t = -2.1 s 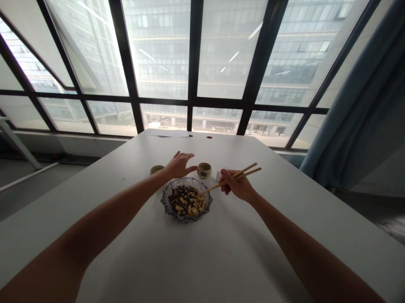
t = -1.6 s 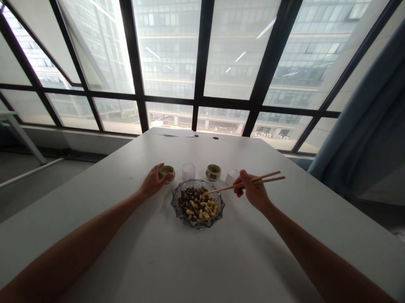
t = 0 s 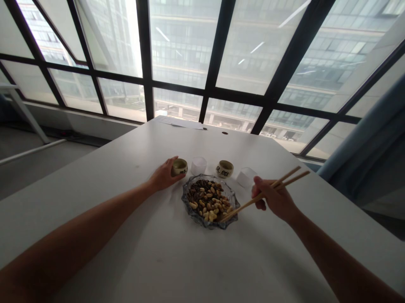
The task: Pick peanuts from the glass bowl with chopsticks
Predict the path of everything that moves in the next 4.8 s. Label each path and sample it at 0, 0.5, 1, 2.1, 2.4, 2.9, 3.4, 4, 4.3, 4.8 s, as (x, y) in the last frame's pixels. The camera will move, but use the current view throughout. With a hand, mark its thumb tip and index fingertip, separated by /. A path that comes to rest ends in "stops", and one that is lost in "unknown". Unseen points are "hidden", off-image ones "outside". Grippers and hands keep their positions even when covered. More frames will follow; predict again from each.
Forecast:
wooden chopsticks: (263, 195) (264, 192) (259, 193) (197, 156) (197, 156) (248, 175) (262, 189) (258, 193) (256, 190) (258, 196)
green ceramic cup: (180, 167) (180, 167) (180, 167) (169, 164) (170, 164) (171, 164) (176, 164) stops
right hand: (255, 176)/(253, 197) (257, 178)/(246, 191) (248, 181)/(242, 194) (182, 149)/(195, 162) (182, 149)/(195, 163) (242, 160)/(238, 175) (254, 176)/(245, 189) (251, 180)/(243, 193) (252, 176)/(243, 190) (243, 185)/(240, 200)

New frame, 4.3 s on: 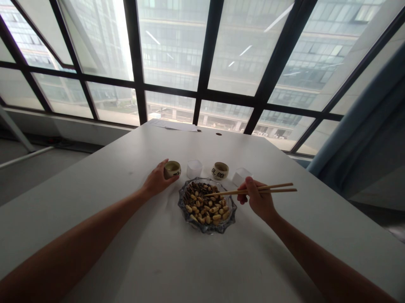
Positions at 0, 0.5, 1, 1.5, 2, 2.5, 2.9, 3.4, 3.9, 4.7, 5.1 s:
wooden chopsticks: (251, 191) (253, 198) (257, 196) (254, 206) (255, 199) (258, 194) (253, 193) (254, 185) (256, 182) (238, 191) (238, 192)
right hand: (247, 177)/(239, 191) (238, 187)/(236, 202) (239, 187)/(238, 202) (231, 196)/(248, 213) (238, 188)/(238, 205) (241, 181)/(238, 198) (237, 180)/(236, 196) (250, 168)/(244, 186) (253, 167)/(247, 183) (241, 177)/(242, 189) (241, 177)/(241, 189)

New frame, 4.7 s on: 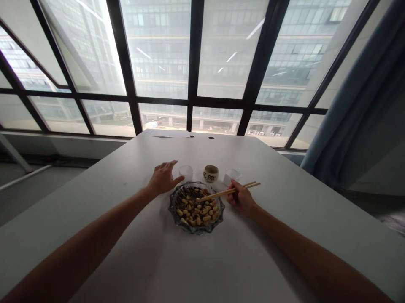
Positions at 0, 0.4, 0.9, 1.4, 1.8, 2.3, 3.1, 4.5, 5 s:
wooden chopsticks: (228, 192) (227, 192) (227, 192) (235, 188) (235, 190) (245, 180) (282, 169) (269, 170) (256, 183)
left hand: (183, 177)/(178, 162) (190, 176)/(188, 159) (189, 175)/(190, 161) (210, 180)/(209, 162) (208, 183)/(214, 169) (213, 181)/(209, 166) (235, 185)/(228, 164) (202, 169)/(203, 163) (171, 176)/(164, 165)
right hand: (229, 177)/(231, 190) (229, 177)/(230, 190) (229, 177)/(230, 189) (233, 174)/(234, 187) (234, 174)/(236, 186) (247, 166)/(248, 178) (287, 154)/(285, 166) (266, 154)/(258, 171) (242, 169)/(238, 185)

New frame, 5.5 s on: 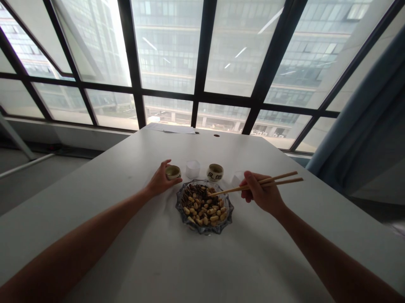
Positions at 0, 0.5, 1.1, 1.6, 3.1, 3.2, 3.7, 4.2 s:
wooden chopsticks: (256, 185) (250, 183) (249, 181) (240, 190) (260, 181) (262, 180) (277, 173) (273, 173)
green ceramic cup: (215, 173) (215, 173) (215, 173) (215, 173) (215, 173) (219, 172) (223, 168) (219, 171)
left hand: (181, 180)/(171, 161) (181, 182)/(175, 165) (179, 175)/(169, 164) (182, 171)/(174, 156) unknown
right hand: (245, 172)/(242, 188) (247, 166)/(244, 182) (248, 166)/(247, 180) (239, 174)/(238, 188) (262, 163)/(258, 179) (264, 162)/(260, 177) (283, 156)/(272, 170) (275, 157)/(261, 172)

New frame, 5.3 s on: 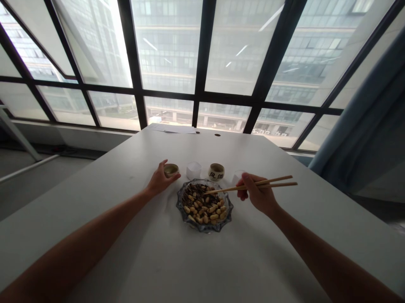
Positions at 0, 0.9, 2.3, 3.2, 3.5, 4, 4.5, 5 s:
wooden chopsticks: (250, 187) (245, 184) (234, 194) (232, 195) (233, 195) (272, 173) (302, 171) (291, 173)
translucent plastic cup: (237, 179) (237, 179) (237, 179) (237, 179) (237, 179) (237, 179) (246, 173) (241, 178)
left hand: (179, 174)/(168, 160) (179, 180)/(172, 162) (188, 171)/(183, 156) (195, 172)/(195, 154) (195, 174)/(192, 158) (224, 174)/(220, 159) (240, 180)/(251, 160) (240, 187)/(242, 160)
right hand: (242, 174)/(237, 188) (243, 168)/(241, 183) (237, 179)/(237, 192) (235, 179)/(235, 192) (235, 179)/(234, 192) (276, 159)/(273, 172) (310, 157)/(304, 171) (296, 158)/(281, 172)

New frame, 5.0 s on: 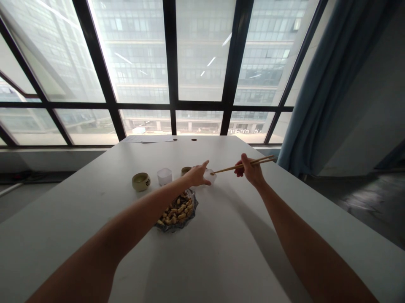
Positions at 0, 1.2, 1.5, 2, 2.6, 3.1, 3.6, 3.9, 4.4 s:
wooden chopsticks: (243, 166) (204, 185) (201, 190) (206, 187) (201, 186) (169, 169) (189, 183) (199, 182) (196, 189)
left hand: (211, 185)/(210, 160) (151, 181)/(141, 170) (153, 183)/(141, 170) (152, 187)/(142, 172) (152, 187)/(147, 171) (155, 187)/(148, 171) (156, 185)/(147, 171) stops
right hand: (243, 153)/(237, 166) (195, 179)/(194, 188) (192, 184)/(192, 192) (207, 176)/(202, 185) (199, 176)/(194, 185) (159, 163)/(162, 173) (180, 175)/(184, 186) (191, 174)/(192, 185) (188, 182)/(189, 191)

